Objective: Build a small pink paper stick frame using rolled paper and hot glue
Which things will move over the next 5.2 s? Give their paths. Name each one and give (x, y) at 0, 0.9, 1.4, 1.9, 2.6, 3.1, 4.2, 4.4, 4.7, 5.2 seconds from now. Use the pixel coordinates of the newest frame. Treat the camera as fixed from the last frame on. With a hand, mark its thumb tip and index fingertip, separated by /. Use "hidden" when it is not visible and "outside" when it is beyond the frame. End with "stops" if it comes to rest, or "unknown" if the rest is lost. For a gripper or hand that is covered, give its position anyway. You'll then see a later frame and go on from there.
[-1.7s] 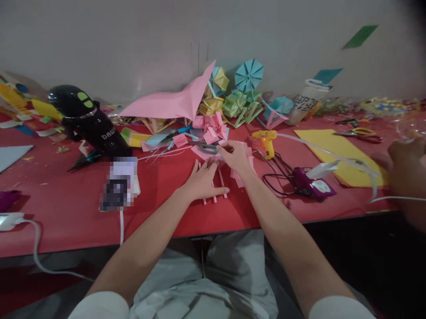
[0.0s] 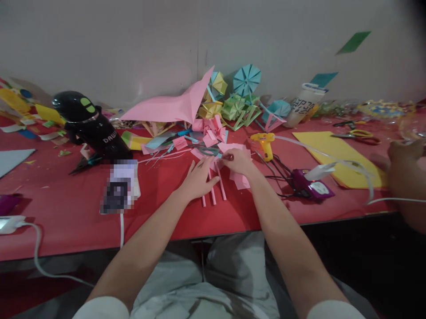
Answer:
rolled pink paper stick: (221, 182) (221, 182) (221, 182) (221, 182) (226, 179) (218, 178) (211, 173) (210, 173) (204, 174) (184, 176)
small pink paper piece: (214, 163) (214, 163) (214, 163) (215, 163) (223, 161) (224, 155) (228, 155) (228, 154) (231, 151) (230, 150)
left hand: (219, 178)/(217, 157) (216, 175)/(216, 162) (215, 171)/(215, 160) (208, 169)/(211, 158) (205, 168)/(209, 160) (221, 167)/(216, 164) (216, 166)/(216, 161) (215, 165)/(216, 161) (208, 165)/(208, 162) (185, 165)/(184, 165)
right hand: (221, 160)/(222, 160) (222, 157)/(221, 154) (220, 157)/(219, 154) (220, 158)/(218, 156) (228, 152)/(227, 150) (221, 149)/(221, 147) (226, 146)/(225, 144) (228, 145)/(227, 142) (240, 137)/(237, 137) (237, 139)/(238, 137)

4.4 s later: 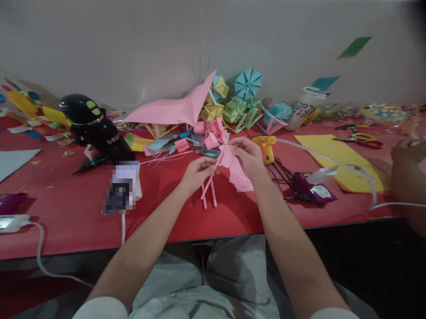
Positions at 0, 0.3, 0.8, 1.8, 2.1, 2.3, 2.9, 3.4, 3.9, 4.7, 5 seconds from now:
rolled pink paper stick: (212, 175) (205, 176) (186, 177) (189, 178) (195, 174) (195, 165) (187, 163) (184, 160) (190, 157) (201, 160) (200, 161)
small pink paper piece: (229, 157) (233, 153) (231, 153) (224, 155) (224, 155) (220, 154) (218, 154) (215, 152) (207, 154) stops
left hand: (216, 168)/(217, 163) (209, 167)/(210, 164) (186, 167)/(185, 167) (192, 177)/(195, 178) (192, 169)/(194, 172) (190, 159)/(191, 162) (187, 154)/(184, 153) (183, 152)/(181, 149) (189, 151)/(186, 149) (175, 143)/(173, 147) (191, 157)/(190, 158)
right hand: (229, 148)/(228, 145) (241, 140)/(239, 140) (239, 141)/(240, 139) (234, 145)/(235, 143) (234, 145)/(235, 143) (233, 147)/(234, 143) (231, 146)/(231, 144) (226, 152)/(226, 151) (192, 171)/(195, 168) (198, 164)/(201, 167) (198, 163)/(202, 167)

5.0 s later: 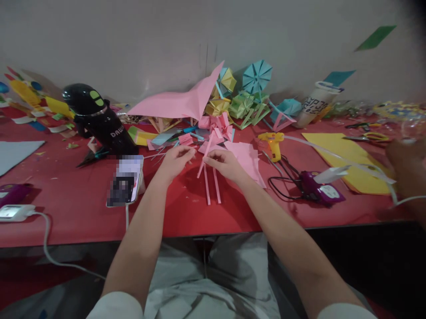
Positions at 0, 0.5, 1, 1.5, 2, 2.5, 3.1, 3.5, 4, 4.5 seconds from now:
rolled pink paper stick: (205, 156) (211, 153) (205, 158) (199, 164) (194, 172) stops
rectangular pink paper sheet: (244, 162) (244, 162) (244, 162) (244, 162) (244, 162) (244, 162) (244, 162) (251, 169) (251, 159) (228, 183)
left hand: (195, 152)/(194, 154) (199, 170)/(203, 168) (198, 155)/(198, 152) (202, 156)/(197, 163) (197, 164)/(192, 170) (197, 159)/(187, 170) (197, 159)/(187, 169) (197, 159)/(188, 169) (199, 156)/(193, 167) (198, 155)/(198, 161)
right hand: (203, 158)/(206, 163) (211, 153)/(213, 157) (202, 160)/(206, 166) (196, 168)/(203, 171) (215, 150)/(216, 157) (246, 156)/(246, 148) (244, 156)/(242, 145) (244, 155)/(243, 143) (251, 141)/(256, 125) (221, 162)/(220, 156)

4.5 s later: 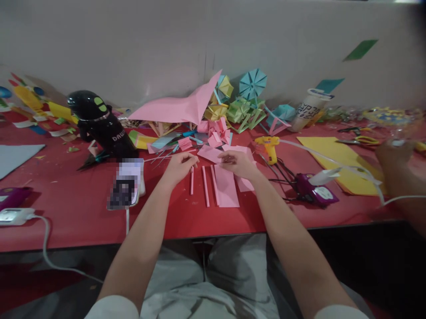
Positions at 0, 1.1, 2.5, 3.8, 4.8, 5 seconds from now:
rectangular pink paper sheet: (226, 184) (226, 174) (215, 175) stops
left hand: (198, 158)/(197, 164) (209, 163)/(208, 162) (206, 165)/(205, 166) stops

